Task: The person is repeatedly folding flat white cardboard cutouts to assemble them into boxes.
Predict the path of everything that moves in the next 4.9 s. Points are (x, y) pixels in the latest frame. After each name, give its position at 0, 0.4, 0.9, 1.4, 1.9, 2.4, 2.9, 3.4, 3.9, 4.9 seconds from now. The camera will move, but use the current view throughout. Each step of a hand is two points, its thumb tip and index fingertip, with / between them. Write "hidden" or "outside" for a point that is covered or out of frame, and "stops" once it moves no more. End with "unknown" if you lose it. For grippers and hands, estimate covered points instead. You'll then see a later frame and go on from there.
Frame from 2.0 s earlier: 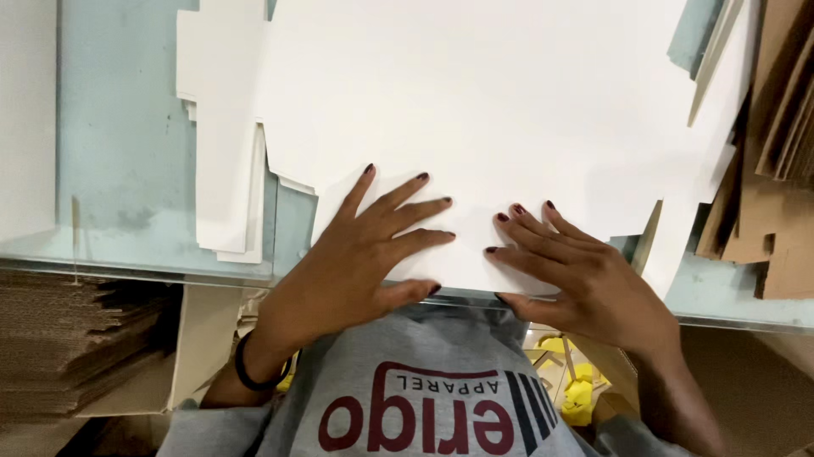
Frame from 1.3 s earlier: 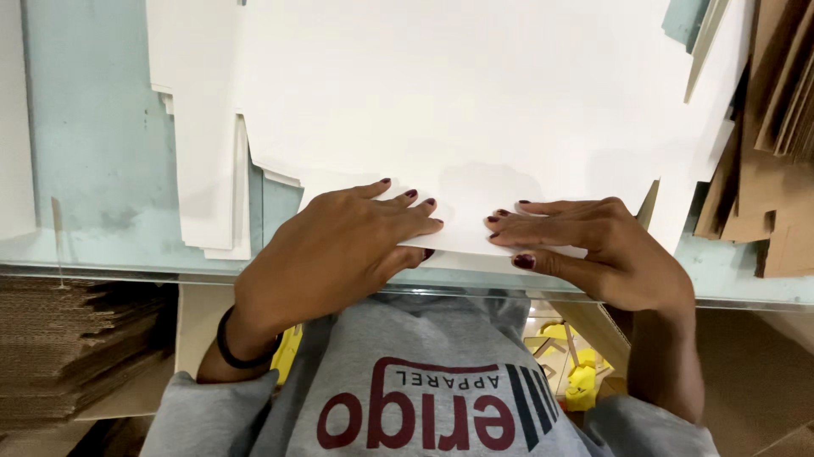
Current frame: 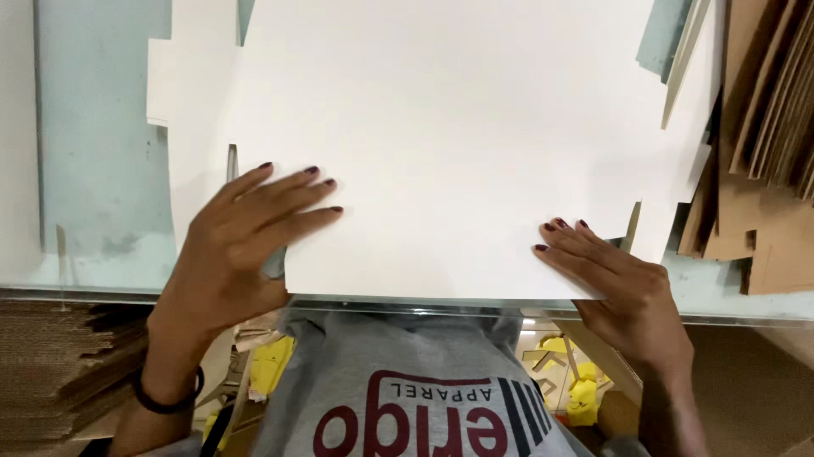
white cardboard box cutout: (448, 114) (465, 109) (466, 120) (480, 77) (479, 72) (476, 81) (481, 81) (477, 68) (474, 69) (472, 79)
left hand: (282, 259)/(333, 209) (267, 188)/(325, 155) (271, 186)/(326, 161) (341, 125)/(296, 105) (340, 101)/(288, 114) (505, 105)/(536, 13) (507, 107)/(521, 22) (500, 104)/(508, 21) (507, 106)/(518, 20) (482, 141)/(523, 63)
right hand: (581, 290)/(545, 248) (544, 296)/(570, 249) (586, 241)/(580, 204) (601, 161)/(667, 170) (598, 155)/(668, 162) (598, 157)/(656, 148) (498, 155)/(526, 68) (490, 136)/(507, 53) (493, 137)/(519, 43) (582, 90)/(567, 79)

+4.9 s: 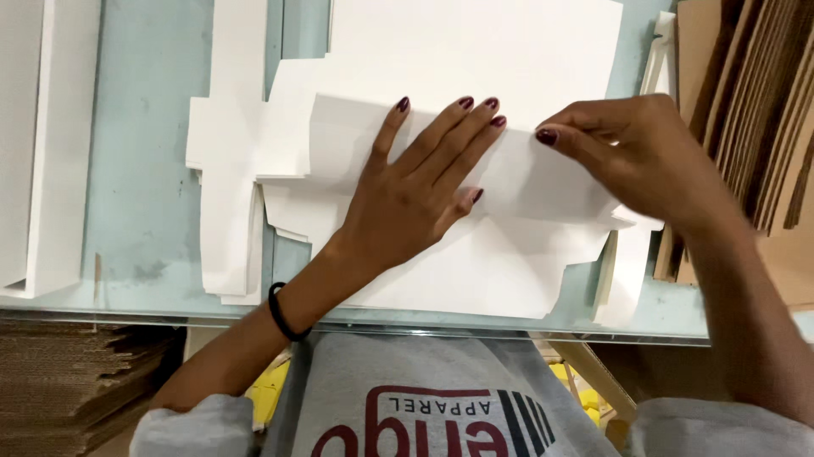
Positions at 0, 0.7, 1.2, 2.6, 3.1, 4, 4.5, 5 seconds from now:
white cardboard box cutout: (460, 129) (462, 119) (464, 121) (455, 123) (461, 119) (460, 120) (473, 155) (451, 160)
left hand: (470, 180)/(501, 120) (468, 138)/(481, 76) (465, 106)/(467, 34) (414, 65)/(422, 44) (297, 57)/(287, 7) (329, 58)/(324, 6) (447, 150)/(442, 116) (398, 265)/(421, 249)
right hand: (551, 140)/(540, 130) (466, 170)/(480, 101) (410, 159)/(416, 90) (408, 151)/(425, 86) (575, 151)/(615, 98) (594, 131)/(631, 81) (558, 185)/(591, 123) (508, 284)/(492, 258)

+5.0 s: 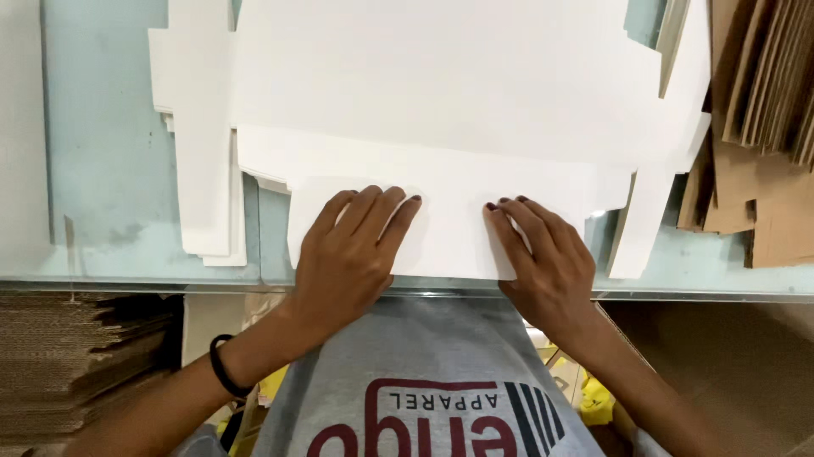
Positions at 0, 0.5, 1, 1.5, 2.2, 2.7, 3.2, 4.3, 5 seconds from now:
white cardboard box cutout: (443, 95) (439, 87) (433, 64) (436, 54) (422, 55) (427, 76) (437, 81) (421, 64) (418, 62)
left hand: (388, 219)/(412, 199) (390, 227)/(394, 214) (405, 164)/(443, 104) (425, 145)/(441, 82) (424, 155)/(429, 127) (424, 152)/(432, 135) (427, 156)/(431, 145) (402, 217)/(383, 153) (369, 204)/(372, 153)
right hand: (512, 237)/(493, 208) (525, 240)/(489, 217) (511, 168)/(485, 156) (525, 135)/(498, 79) (427, 168)/(432, 134) (516, 172)/(522, 133) (507, 171)/(506, 157) (493, 208)/(478, 176) (511, 198)/(497, 174)

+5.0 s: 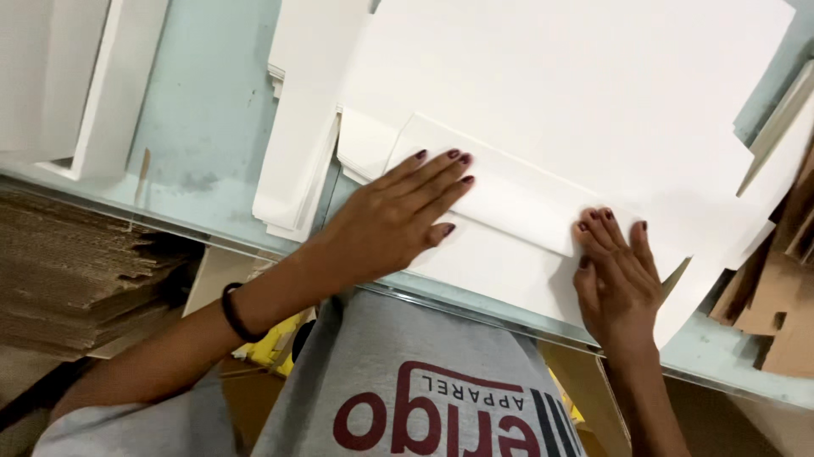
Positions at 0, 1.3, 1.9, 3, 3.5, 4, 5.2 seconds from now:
white cardboard box cutout: (544, 108) (536, 110) (535, 108) (561, 126) (561, 132) (554, 140) (552, 136)
left hand: (460, 230)/(478, 182) (469, 230)/(483, 180) (463, 222)/(485, 180) (530, 102)/(544, 103) (521, 195)/(558, 165) (512, 165)/(493, 178) (562, 214)/(494, 205)
right hand: (583, 256)/(576, 229) (653, 172)/(634, 141) (645, 172)/(633, 140) (564, 138)/(563, 101) (583, 206)/(597, 185) (581, 202)/(591, 218) (577, 191)/(611, 237)

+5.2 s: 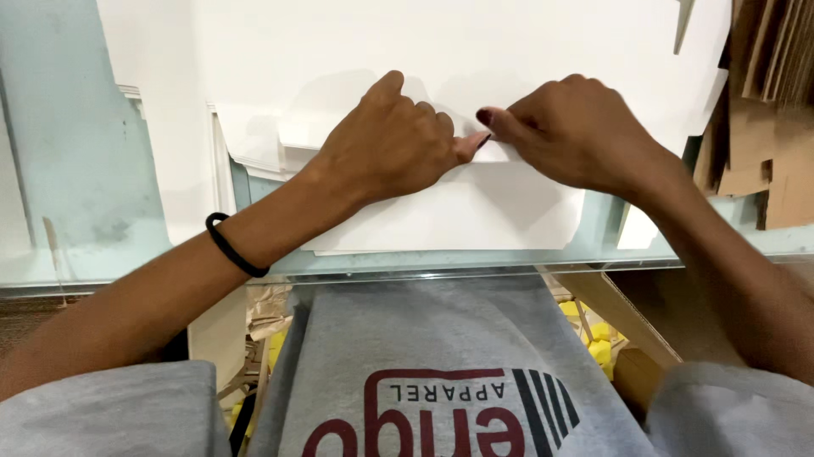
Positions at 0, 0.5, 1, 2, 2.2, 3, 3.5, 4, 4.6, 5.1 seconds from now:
white cardboard box cutout: (439, 57) (441, 54) (434, 57) (433, 51) (436, 55) (443, 50) (443, 50) outside outside (439, 17)
left hand: (483, 139)/(411, 154) (477, 130)/(413, 146) (495, 127)/(431, 150) (447, 89)/(386, 114) (503, 71)/(491, 36) outside (434, 188)/(440, 134) outside/(183, 17) outside (340, 167)/(312, 133)
right hand: (488, 108)/(539, 144) (506, 98)/(530, 149) (488, 112)/(534, 150) (523, 89)/(551, 146) (523, 86)/(547, 141) (523, 49)/outside (676, 86)/(651, 65) (771, 295)/outside outside outside

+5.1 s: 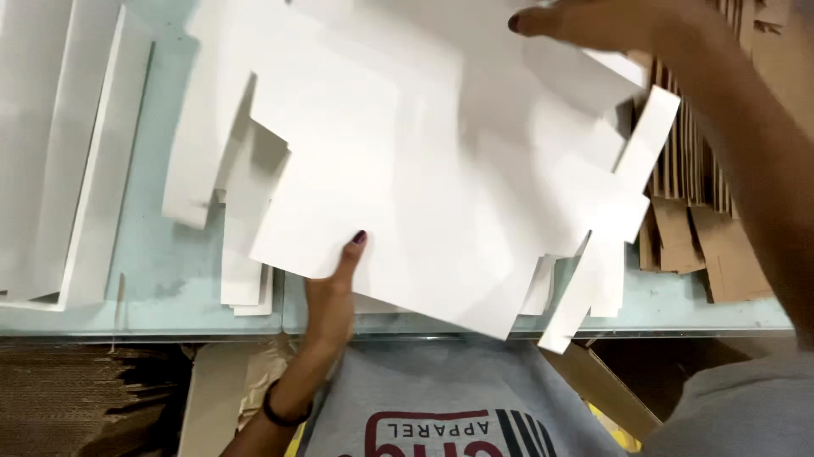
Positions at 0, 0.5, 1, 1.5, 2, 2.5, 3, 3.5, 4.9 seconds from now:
white cardboard box cutout: (432, 146) (433, 178) (448, 190) (445, 183) (453, 126) (443, 129) (444, 114) (454, 105) (471, 127)
left hand: (361, 239)/(339, 218) (381, 272)/(377, 312) (275, 294)/(276, 254) (309, 208)/(352, 183) (362, 162)/(303, 140) (457, 142)/(475, 120) (457, 135)/(467, 119) (406, 57)/(404, 44) (398, 134)/(368, 108)
right hand: (515, 20)/(553, 12) (538, 274)/(534, 228) (529, 266)/(523, 229) (527, 266)/(526, 226) (541, 181)/(551, 167) (537, 172)/(580, 128) (465, 159)/(477, 105) (385, 157)/(398, 97) (586, 159)/(609, 135)

